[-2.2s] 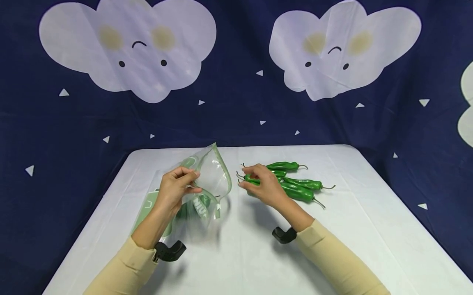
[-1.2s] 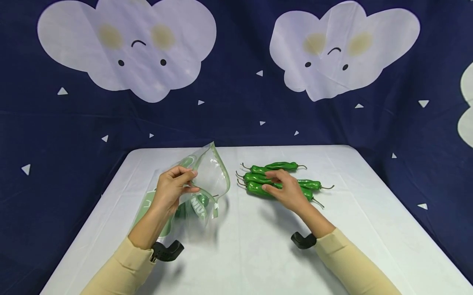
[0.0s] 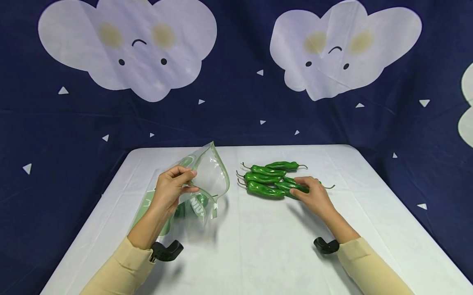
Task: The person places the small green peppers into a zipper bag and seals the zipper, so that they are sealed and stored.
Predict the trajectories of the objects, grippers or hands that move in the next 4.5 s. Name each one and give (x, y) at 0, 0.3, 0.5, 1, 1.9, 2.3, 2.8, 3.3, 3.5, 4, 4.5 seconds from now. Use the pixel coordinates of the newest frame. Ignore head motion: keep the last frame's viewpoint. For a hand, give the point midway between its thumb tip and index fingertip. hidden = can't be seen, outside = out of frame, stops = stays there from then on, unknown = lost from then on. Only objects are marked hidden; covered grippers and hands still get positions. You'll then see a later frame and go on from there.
small green pepper: (293, 190) (295, 190) (295, 190) (295, 190) (295, 190) (296, 191) (297, 190) (300, 187) (298, 187) (288, 183) (280, 180)
right hand: (293, 185) (298, 186) (301, 187) (305, 189) (307, 193) (307, 194) (310, 193) (312, 190) (311, 189) (302, 186) (293, 184)

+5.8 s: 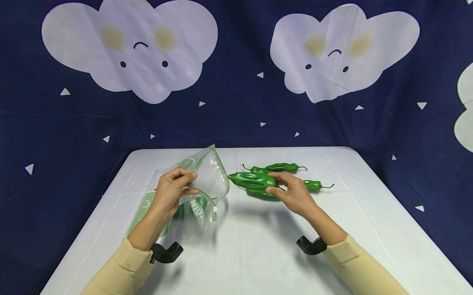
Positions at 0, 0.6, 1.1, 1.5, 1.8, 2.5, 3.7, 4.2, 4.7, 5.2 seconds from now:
small green pepper: (253, 181) (240, 186) (231, 184) (226, 181) (222, 179) (216, 180) (209, 181) (207, 182) (205, 184) (199, 196)
right hand: (268, 183) (254, 184) (245, 181) (239, 178) (235, 177) (226, 177) (216, 177) (212, 178) (209, 180) (208, 181)

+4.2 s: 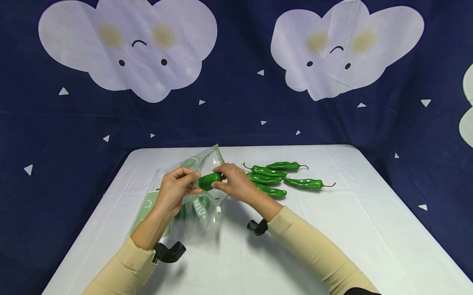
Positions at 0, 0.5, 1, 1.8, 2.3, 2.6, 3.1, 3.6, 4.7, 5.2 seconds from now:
small green pepper: (208, 182) (206, 184) (200, 197) hidden hidden hidden hidden hidden hidden hidden
right hand: (213, 178) (209, 180) (208, 181) (225, 177) (239, 175) (247, 174) (263, 177) (271, 183) (274, 189) (275, 191)

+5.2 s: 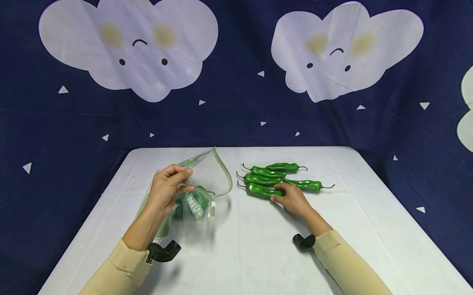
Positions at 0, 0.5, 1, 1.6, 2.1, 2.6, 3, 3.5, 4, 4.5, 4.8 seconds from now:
small green pepper: (265, 191) (265, 191) (267, 192) (267, 188) (269, 182) (269, 178) (257, 179) (240, 179) (232, 180) (226, 180) (222, 181)
right hand: (274, 192) (274, 192) (276, 190) (277, 186) (279, 180) (276, 177) (266, 177) (252, 176) (242, 176) (236, 177) (230, 178)

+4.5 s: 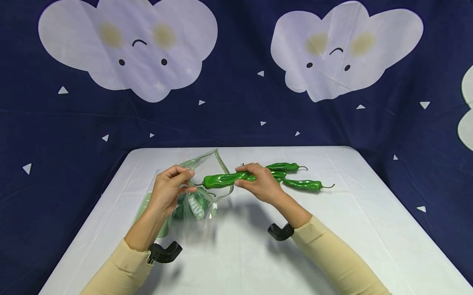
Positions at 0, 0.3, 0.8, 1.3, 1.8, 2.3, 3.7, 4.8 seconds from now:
small green pepper: (226, 179) (221, 181) (214, 184) (210, 186) (206, 186) (203, 187) hidden hidden
right hand: (236, 177) (230, 178) (223, 180) (217, 181) (213, 182) (208, 183) (214, 178) (244, 174)

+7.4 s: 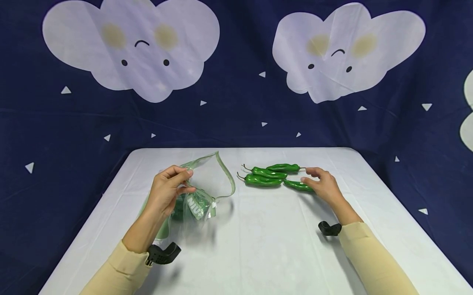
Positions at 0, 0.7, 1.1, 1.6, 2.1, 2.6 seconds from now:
right hand: (305, 173) (313, 178) (314, 181) (316, 186) (316, 189) (317, 189)

